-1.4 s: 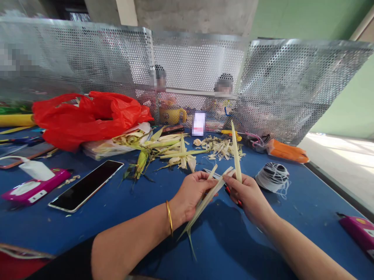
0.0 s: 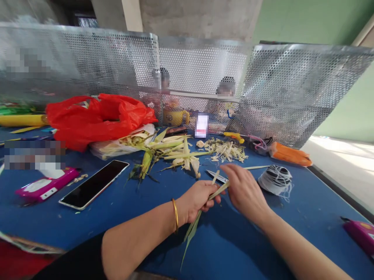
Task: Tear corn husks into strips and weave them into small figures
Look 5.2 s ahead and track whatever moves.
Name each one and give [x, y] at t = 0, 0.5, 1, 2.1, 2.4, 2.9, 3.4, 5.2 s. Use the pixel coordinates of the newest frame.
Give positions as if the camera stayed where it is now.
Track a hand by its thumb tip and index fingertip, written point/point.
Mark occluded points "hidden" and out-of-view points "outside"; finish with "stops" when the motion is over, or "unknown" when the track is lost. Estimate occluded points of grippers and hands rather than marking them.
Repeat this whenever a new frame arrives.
small bunch of corn husk strips: [202, 207] [206, 208] [200, 203] [190, 187] [188, 184] [188, 186] [187, 188] hidden
red and yellow scissors: [225, 180] [225, 180] [225, 180] [232, 178] [235, 177] [234, 183] [232, 182] hidden
left hand: [224, 185]/[224, 194] [228, 183]/[231, 197] [220, 182]/[224, 190] [206, 164]/[210, 170] [204, 162]/[209, 167] [209, 166]/[212, 172] [209, 166]/[211, 173] [169, 156]/[162, 160]
right hand: [232, 182]/[222, 170] [225, 179]/[227, 185] [231, 177]/[228, 173] [238, 189]/[228, 173] [230, 191]/[227, 174] [227, 192]/[222, 175] [227, 189]/[222, 181] unknown

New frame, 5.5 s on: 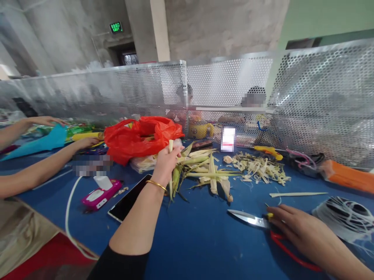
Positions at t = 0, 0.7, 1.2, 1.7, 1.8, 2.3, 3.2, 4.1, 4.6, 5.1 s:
small bunch of corn husk strips: [171, 167] [182, 196] [200, 180] [240, 222] [240, 225] [234, 227] [231, 220] [178, 164] hidden hidden
pointed pale green corn husk: [212, 175] [201, 173] [226, 176] [300, 193] [300, 194] [274, 195] [269, 198] [194, 157] [203, 158] hidden
left hand: [180, 146]/[181, 149] [182, 166]/[186, 166] [209, 182]/[207, 189] [271, 204]/[264, 210] [274, 207]/[265, 216] [265, 213]/[251, 209] [261, 209]/[255, 206] [187, 159]/[184, 164] [198, 166]/[193, 169] [192, 168]/[190, 170]
right hand: [272, 215]/[266, 210] [219, 173]/[220, 175] [246, 172]/[245, 171] [267, 191]/[262, 195] [266, 195]/[262, 199] [259, 204]/[254, 205] [257, 200]/[255, 203] [249, 206]/[249, 206] [248, 210]/[247, 212] [246, 214]/[246, 218]

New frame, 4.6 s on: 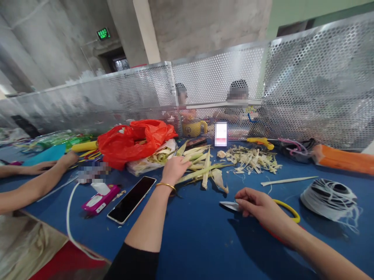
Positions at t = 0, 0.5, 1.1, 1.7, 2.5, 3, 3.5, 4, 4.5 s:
small bunch of corn husk strips: hidden hidden hidden [201, 171] [210, 187] [210, 189] [205, 197] [215, 209] [215, 203]
wide yellow-green corn husk: hidden hidden [201, 167] [223, 162] [234, 178] [241, 198] [223, 196] [249, 218] [246, 200]
thin husk sliver: hidden hidden hidden hidden [243, 194] [261, 187] [323, 158] [259, 184] [259, 184]
left hand: [190, 163]/[186, 166] [185, 165]/[183, 167] [197, 169]/[195, 168] [213, 170]/[214, 182] [231, 180]/[232, 179] [229, 174]/[223, 182] [216, 171]/[210, 175] [241, 188]/[232, 193] [239, 185]/[236, 183]
right hand: [236, 199]/[236, 202] [235, 203]/[236, 207] [236, 206]/[235, 208] [239, 197]/[235, 196] [252, 189]/[248, 193] [255, 185]/[256, 193] [317, 157]/[312, 162] [236, 197]/[247, 208] [247, 187]/[247, 198]

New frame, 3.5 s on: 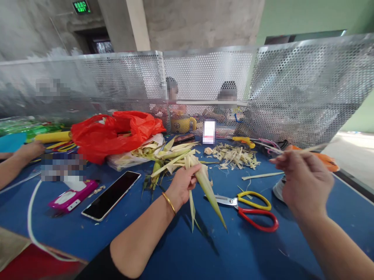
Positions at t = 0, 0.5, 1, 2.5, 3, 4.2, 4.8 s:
small bunch of corn husk strips: [191, 191] [200, 200] [200, 195] [192, 193] hidden hidden [166, 166]
wide yellow-green corn husk: [207, 189] [230, 207] [228, 190] [213, 184] [183, 173] [180, 161] [157, 155]
thin husk sliver: [292, 153] [240, 176] [240, 176] [240, 176] [240, 176] [240, 176] hidden
left hand: [202, 165]/[197, 170] [224, 181]/[216, 185] [223, 177]/[220, 176] [208, 172]/[205, 175] [182, 162]/[178, 167] [190, 159]/[187, 170] [169, 161]/[180, 174]
right hand: [288, 153]/[284, 157] [220, 189]/[228, 199] [230, 180]/[230, 190] [213, 192]/[219, 201] [209, 203]/[215, 211] [214, 200]/[215, 207] [166, 135]/[168, 136]

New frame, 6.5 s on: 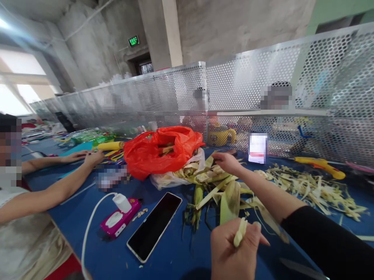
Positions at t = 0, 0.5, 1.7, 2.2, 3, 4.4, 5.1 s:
small bunch of corn husk strips: [240, 233] [247, 237] [167, 154] [163, 148] [158, 141] [181, 190] [153, 191]
red plastic bag: [162, 151] [162, 151] [160, 143] [160, 141] [152, 137] [169, 165] [164, 165]
white plastic bag of husks: [178, 173] [178, 173] [182, 170] [187, 167] [181, 159] [192, 114] [199, 150]
left hand: [255, 219]/[264, 248] [263, 225]/[272, 254] [165, 157]/[170, 154] [162, 151]/[165, 150] [157, 144]/[159, 139] [183, 185]/[185, 182] [151, 171]/[156, 166]
right hand: [217, 163]/[210, 158] [208, 173]/[193, 166] [195, 165]/[190, 161] [200, 148]/[197, 147] [187, 131]/[189, 136] [195, 82]/[197, 87] [160, 161]/[161, 162]

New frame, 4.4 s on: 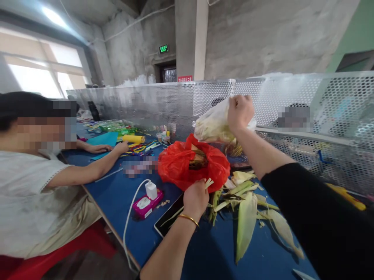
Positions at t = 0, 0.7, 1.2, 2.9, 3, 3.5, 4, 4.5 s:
small bunch of corn husk strips: [202, 190] [181, 186] [182, 192] [181, 187] [181, 187] [185, 186] [207, 175] [223, 167]
red plastic bag: [193, 165] [188, 165] [186, 169] stops
white plastic bag of husks: [221, 124] [218, 157] [218, 157] [218, 157] [218, 157] [218, 157] [218, 157] [215, 155]
thick bundle of corn husks: [198, 159] [191, 160] [187, 161] [203, 139] [213, 121] [321, 149] [242, 209] [242, 209]
left hand: [205, 186]/[206, 183] [182, 167]/[184, 164] [175, 174]/[175, 173] [172, 169]/[168, 167] [173, 168]/[169, 166] [187, 169]/[190, 167] unknown
right hand: [233, 99]/[231, 103] [184, 161]/[184, 162] [187, 162]/[187, 160] [193, 145]/[195, 143] [201, 128]/[202, 127] [278, 159]/[275, 156] [281, 225]/[267, 199] [295, 261]/[287, 251]

